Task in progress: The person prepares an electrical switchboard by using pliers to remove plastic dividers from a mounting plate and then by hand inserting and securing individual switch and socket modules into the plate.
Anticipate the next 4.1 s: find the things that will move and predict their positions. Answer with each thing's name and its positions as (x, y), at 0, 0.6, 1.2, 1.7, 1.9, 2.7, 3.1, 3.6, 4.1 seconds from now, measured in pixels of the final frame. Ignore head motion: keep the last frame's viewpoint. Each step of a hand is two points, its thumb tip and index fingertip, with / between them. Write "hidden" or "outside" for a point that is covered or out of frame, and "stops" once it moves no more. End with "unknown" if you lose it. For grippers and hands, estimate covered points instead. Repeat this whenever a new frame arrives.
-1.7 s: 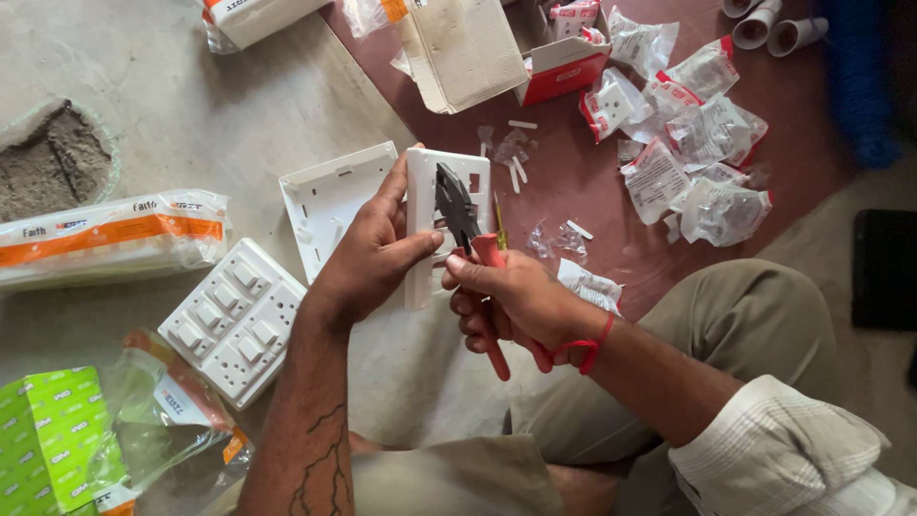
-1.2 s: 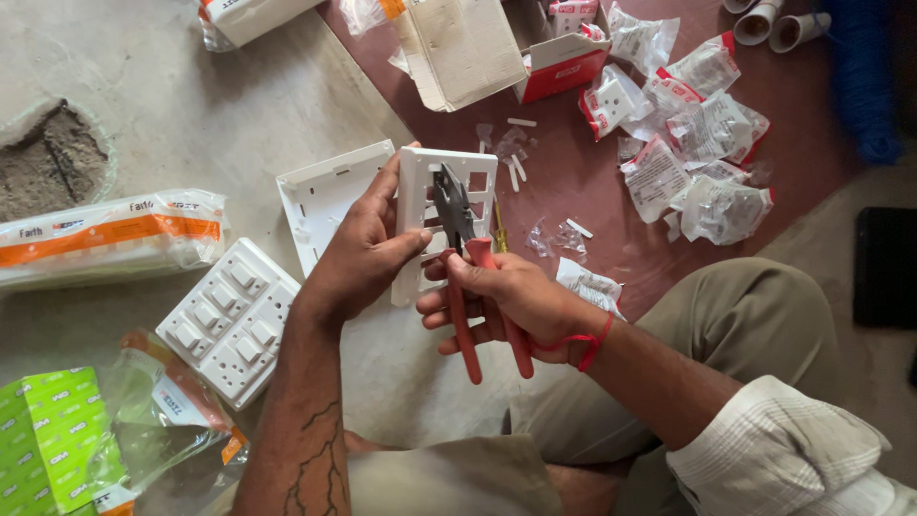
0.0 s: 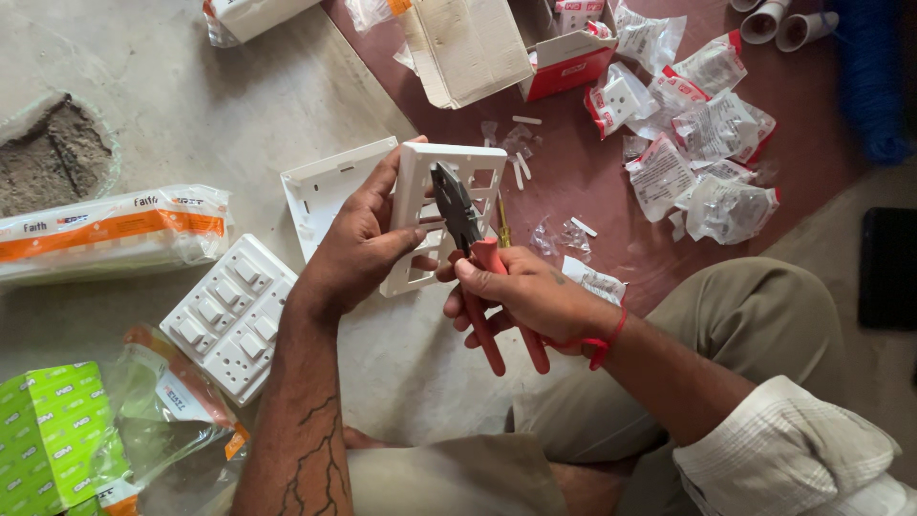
white switchboard mounting plate: (441, 215) (440, 210) (427, 209) (421, 213) (420, 216) (414, 220) (407, 228) (403, 220) (363, 187)
red-handled pliers: (474, 255) (497, 248) (483, 252) (483, 252) (479, 253) (481, 259) (492, 257) (493, 270) (566, 213)
left hand: (418, 236)/(414, 138) (410, 235)/(416, 138) (401, 230)/(397, 133) (395, 220)/(388, 136) (401, 227)/(397, 139) (378, 227)/(395, 143) (380, 234)/(400, 152) (372, 229)/(383, 149) (332, 176)/(319, 157)
right hand: (465, 264)/(443, 278) (475, 272)/(489, 292) (470, 261)/(463, 275) (470, 254)/(454, 272) (473, 243)/(445, 269) (467, 255)/(449, 281) (478, 254)/(473, 286) (484, 282)/(460, 293) (554, 231)/(575, 222)

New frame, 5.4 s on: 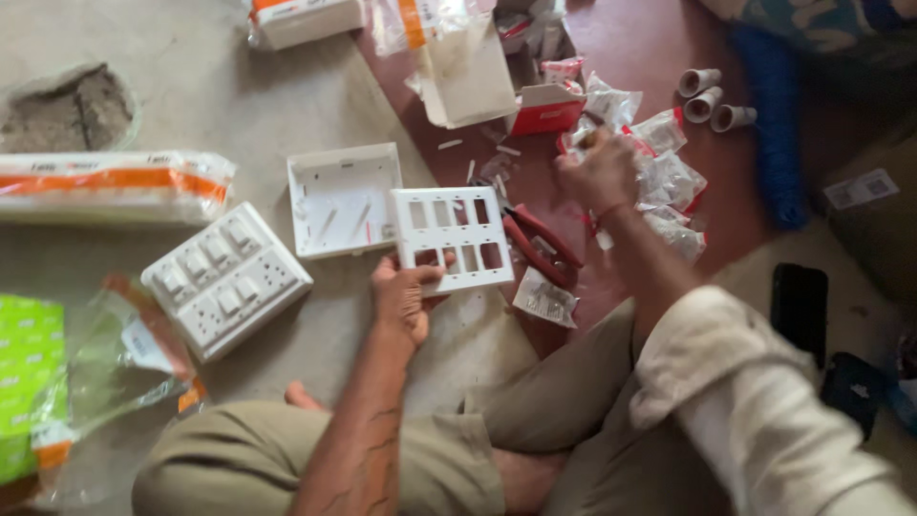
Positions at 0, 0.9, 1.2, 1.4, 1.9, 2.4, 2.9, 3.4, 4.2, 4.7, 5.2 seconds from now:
yellow tester screwdriver: hidden (477, 270) (470, 265) (465, 261) (455, 252) (453, 245) (450, 238) (448, 230) (490, 210) (510, 186) (533, 173)
white socket module: (582, 140) (442, 286) (462, 287) (461, 279) (438, 269) (444, 246) (441, 226) (426, 242) (428, 237) (410, 238) (408, 245)
clear and red socket wrapper: (579, 140) (438, 282) (461, 283) (459, 274) (440, 263) (448, 245) (440, 226) (432, 243) (444, 227) (455, 212) (479, 191)
left hand: (439, 272)/(420, 247) (439, 255)/(435, 245) (441, 249)/(452, 247) (447, 248)/(454, 252) (430, 231)/(425, 229) (445, 248)/(446, 234) (428, 223)/(435, 226) (407, 219)/(419, 220) (404, 220)/(446, 231) (396, 217)/(423, 234) (402, 222)/(415, 238)
right hand: (568, 162)/(577, 155) (470, 300)/(443, 235) (470, 252)/(463, 244) (476, 242)/(470, 241) (463, 269)/(454, 254) (483, 249)/(481, 246) (449, 252)/(449, 236) (448, 269)/(436, 241) (468, 226)/(466, 229) (491, 201)/(488, 211) (511, 182)/(505, 192)

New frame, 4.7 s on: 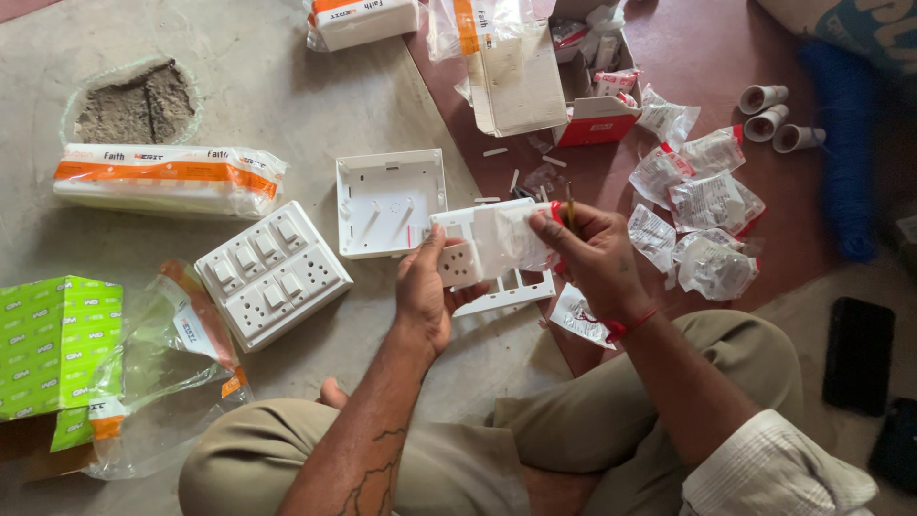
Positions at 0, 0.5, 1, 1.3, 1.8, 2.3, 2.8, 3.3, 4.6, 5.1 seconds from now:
white switchboard mounting plate: (493, 258) (493, 258) (493, 258) (493, 258) (493, 258) (493, 258) (493, 258) (471, 209) stops
yellow tester screwdriver: (569, 212) (593, 200) (659, 182) (631, 200) (584, 232) (537, 263) (571, 239) (583, 208) (549, 227) (569, 215)
white socket module: (458, 262) (453, 271) (449, 272) (451, 272) (469, 264) (494, 234) (528, 208) (540, 195) (519, 207) (519, 213)
clear and red socket wrapper: (512, 239) (536, 218) (609, 169) (604, 192) (611, 198) stops
left hand: (434, 226)/(460, 245) (440, 232)/(452, 249) (441, 240)/(443, 245) (441, 242)/(443, 246) (440, 228)/(467, 245) (453, 247)/(473, 243) (439, 262)/(417, 259) (444, 236)/(447, 246) (436, 224)/(441, 238) (441, 224)/(446, 235)
right hand: (540, 220)/(534, 230) (563, 202)/(555, 211) (621, 182)/(622, 187) (621, 190)/(660, 179) (476, 298)/(475, 240) (517, 231)/(502, 239) (547, 210)/(548, 224) (538, 218)/(543, 198) (500, 237)/(535, 199) (525, 217)/(534, 206)

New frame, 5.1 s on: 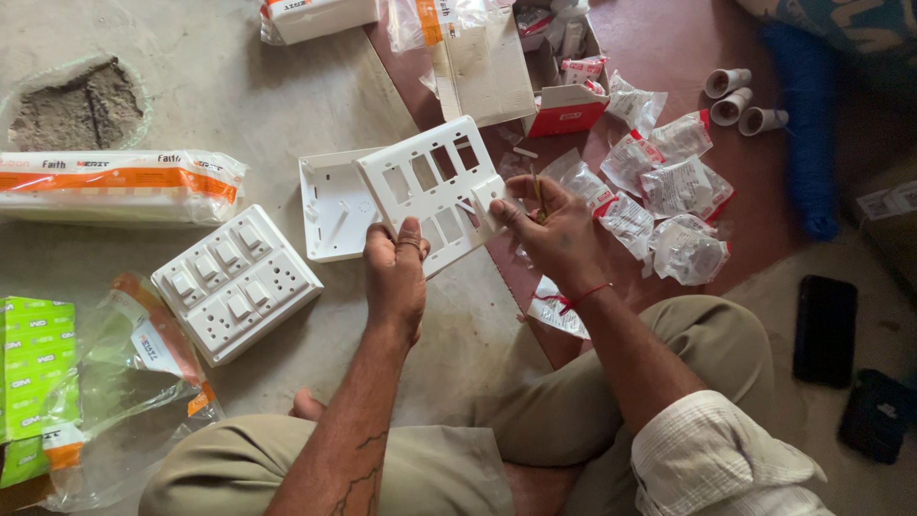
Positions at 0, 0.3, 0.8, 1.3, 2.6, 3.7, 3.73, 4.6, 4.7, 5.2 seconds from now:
yellow tester screwdriver: (540, 201) (523, 205) (525, 212) (522, 207) (532, 211) (525, 218) (526, 218) (519, 216) stops
white socket module: (490, 201) (496, 205) (494, 204) (492, 203) (502, 214) (498, 211) (499, 211) (502, 216) (499, 212) (484, 213)
right hand: (495, 204)/(505, 192) (504, 205)/(502, 224) (506, 203)/(499, 223) (505, 210)/(501, 225) (506, 199)/(499, 208) (503, 223)/(508, 235) (503, 224)/(509, 235) (486, 214)/(510, 192) (476, 228)/(509, 191) (472, 224)/(491, 187)

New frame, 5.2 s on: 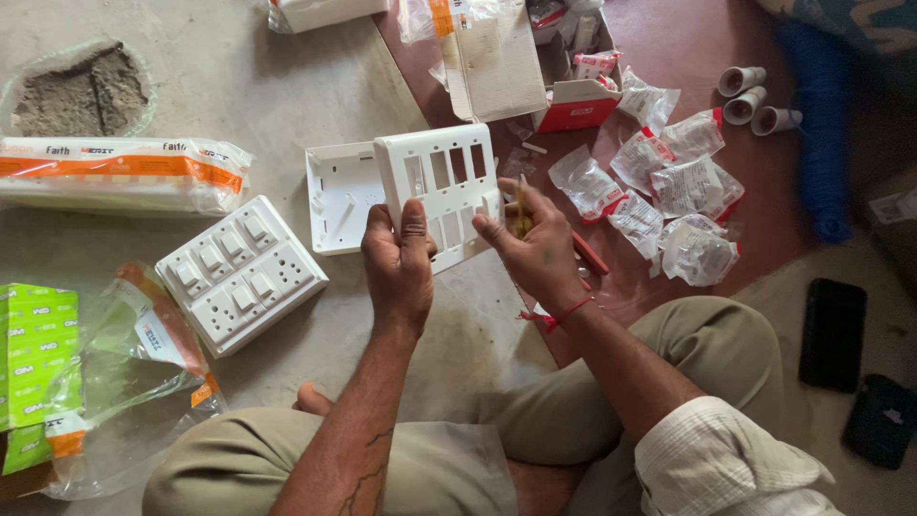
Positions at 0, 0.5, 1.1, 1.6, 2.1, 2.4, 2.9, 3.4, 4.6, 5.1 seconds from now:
white switchboard mounting plate: (440, 198) (448, 193) (470, 192) (474, 184) (493, 186) (484, 184) (445, 195) (435, 192) (453, 182) (457, 193)
yellow tester screwdriver: (520, 212) (515, 215) (522, 238) (528, 227) (535, 219) (529, 221) (539, 221) (523, 203) (537, 212) (534, 199)
white socket module: (490, 209) (492, 209) (503, 218) (509, 208) (513, 206) (508, 207) (495, 216) (490, 210) (510, 204) (509, 217)
left hand: (414, 201)/(420, 218) (426, 209)/(424, 225) (455, 217)/(437, 231) (464, 219)/(443, 229) (487, 228)/(461, 239) (469, 222)/(455, 231) (407, 198)/(413, 218) (389, 201)/(400, 218) (409, 203)/(415, 218) (418, 207)/(424, 217)
right hand: (478, 221)/(497, 183) (489, 222)/(491, 210) (498, 216)/(493, 228) (505, 213)/(503, 218) (511, 210)/(512, 221) (504, 212)/(503, 218) (507, 210)/(506, 222) (496, 210)/(494, 224) (496, 212)/(503, 211) (507, 192)/(499, 216)

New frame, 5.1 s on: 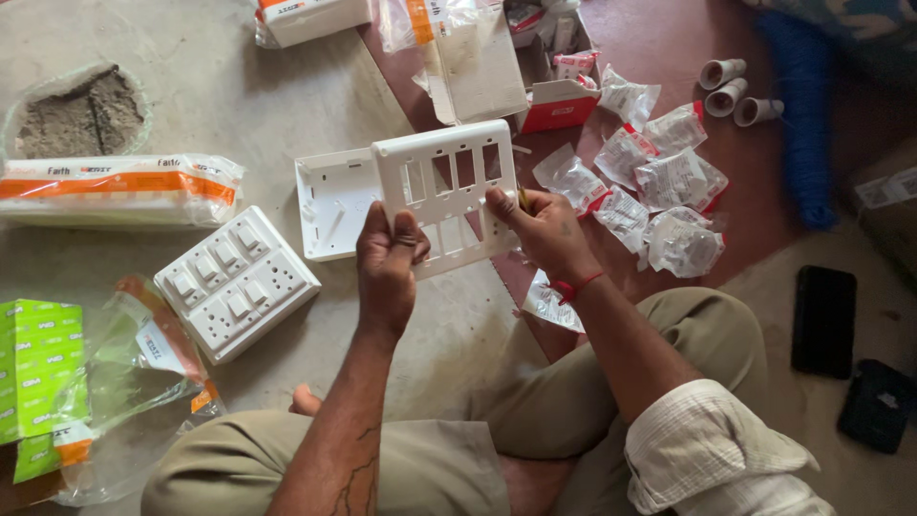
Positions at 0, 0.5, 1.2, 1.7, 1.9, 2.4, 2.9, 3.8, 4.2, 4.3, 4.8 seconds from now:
white switchboard mounting plate: (446, 198) (440, 206) (451, 208) (448, 253) (454, 250) (452, 247) (446, 237) (440, 232) stops
red-handled pliers: (567, 249) (567, 249) (567, 249) (567, 249) (534, 223) (567, 192) (580, 217) stops
yellow tester screwdriver: (523, 201) (530, 196) (516, 212) (509, 226) (545, 197) (532, 207) (518, 217) (493, 222) (498, 237) (496, 242) (465, 248)
white socket module: (499, 219) (490, 223) (493, 224) (486, 252) (492, 247) (495, 246) (488, 243) (483, 245) (480, 246) (480, 246) hidden
tiny clear screw pouch: hidden hidden hidden (370, 220) (376, 227) (386, 231) (396, 236) (463, 245) (443, 253) (443, 251) (444, 242)
left hand: (407, 212)/(415, 222) (389, 211)/(404, 234) (394, 231)/(399, 213) (382, 229)/(370, 211) (388, 240)/(381, 222) (426, 255)/(403, 259) (398, 239)/(395, 223) (456, 237)/(458, 238) (439, 233)/(442, 239) (437, 233)/(440, 241) (439, 232)/(446, 234)
right hand: (496, 194)/(491, 219) (500, 191)/(493, 220) (503, 221)/(500, 234) (492, 237)/(501, 240) (515, 226)/(537, 216) (546, 213)/(570, 195) (491, 242)/(515, 226) (476, 234)/(469, 242) (484, 247)/(483, 224) (487, 254)/(480, 219) (467, 260)/(468, 253)

